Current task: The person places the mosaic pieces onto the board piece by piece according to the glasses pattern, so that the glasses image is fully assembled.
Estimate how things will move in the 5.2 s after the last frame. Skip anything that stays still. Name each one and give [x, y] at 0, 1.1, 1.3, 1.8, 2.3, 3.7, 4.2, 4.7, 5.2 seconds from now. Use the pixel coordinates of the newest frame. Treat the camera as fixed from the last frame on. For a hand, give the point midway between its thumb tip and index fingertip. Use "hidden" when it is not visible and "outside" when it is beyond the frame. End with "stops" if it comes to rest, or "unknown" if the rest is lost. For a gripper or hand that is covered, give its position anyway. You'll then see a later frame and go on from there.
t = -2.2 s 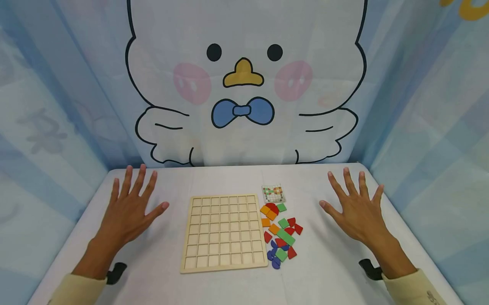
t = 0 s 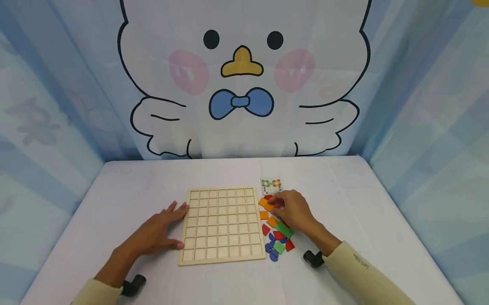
orange square tile: [269, 207] [270, 210] [266, 207] [252, 206] stops
red quarter-circle tile: [268, 197] [268, 197] [268, 197] hidden hidden [271, 200] [254, 198] [249, 198] [249, 199]
right hand: [270, 206] [272, 207] [269, 204] [256, 204] [254, 204] [271, 198] [255, 195] [250, 196] [251, 196]

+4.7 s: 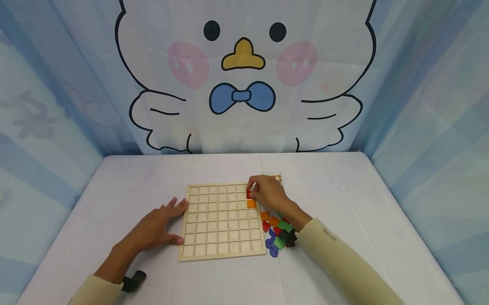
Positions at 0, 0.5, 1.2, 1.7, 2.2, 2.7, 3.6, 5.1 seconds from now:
orange square tile: hidden hidden [264, 201] [263, 202] [263, 205] [263, 206] [264, 200] [241, 196]
right hand: [250, 192] [252, 192] [265, 199] [264, 200] [264, 200] [265, 203] [264, 198] [259, 190]

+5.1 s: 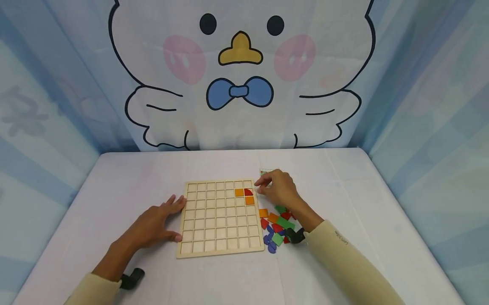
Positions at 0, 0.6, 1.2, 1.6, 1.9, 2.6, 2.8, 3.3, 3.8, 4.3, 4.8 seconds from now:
red quarter-circle tile: hidden [274, 198] [267, 199] [265, 198] [261, 197] [236, 192] [232, 193] stops
right hand: [257, 187] [274, 197] [267, 195] [265, 196] [264, 193] [239, 189] [235, 190] [233, 191] [245, 192] [262, 210] [264, 211]

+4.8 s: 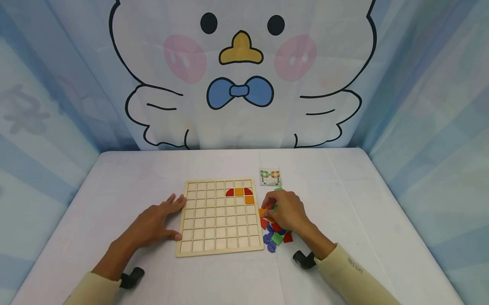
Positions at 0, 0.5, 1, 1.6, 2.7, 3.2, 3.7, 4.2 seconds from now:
orange square tile: [262, 213] [254, 205] [232, 200] stops
red quarter-circle tile: [289, 206] [289, 206] [289, 206] [289, 206] hidden [288, 206] [288, 207] [274, 201]
right hand: [264, 211] [256, 202] [236, 198] [233, 199] [271, 205] [286, 206] [288, 205] [275, 201]

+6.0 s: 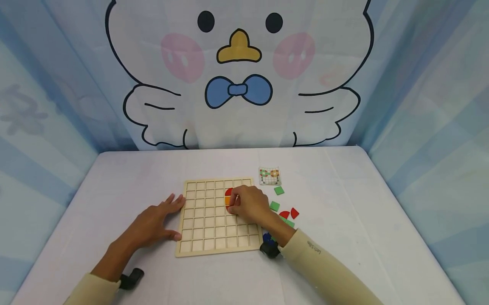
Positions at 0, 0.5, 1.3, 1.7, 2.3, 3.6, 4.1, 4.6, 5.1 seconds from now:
orange square tile: [273, 216] [273, 216] [273, 216] [271, 216] [267, 211] [240, 209] stops
right hand: [231, 207] [244, 203] [276, 203] [271, 216] [268, 208] [244, 205] [260, 216] [263, 213] [264, 213]

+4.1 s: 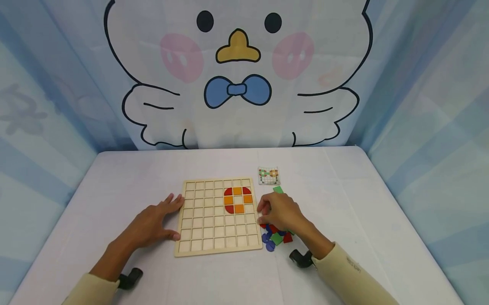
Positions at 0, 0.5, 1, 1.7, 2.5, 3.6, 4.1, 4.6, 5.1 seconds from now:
red quarter-circle tile: [263, 224] [264, 214] [263, 215] [256, 207] [247, 207] stops
right hand: [259, 216] [262, 213] [263, 213] [259, 206] [250, 205] [284, 205] [287, 227] [281, 226] [283, 224]

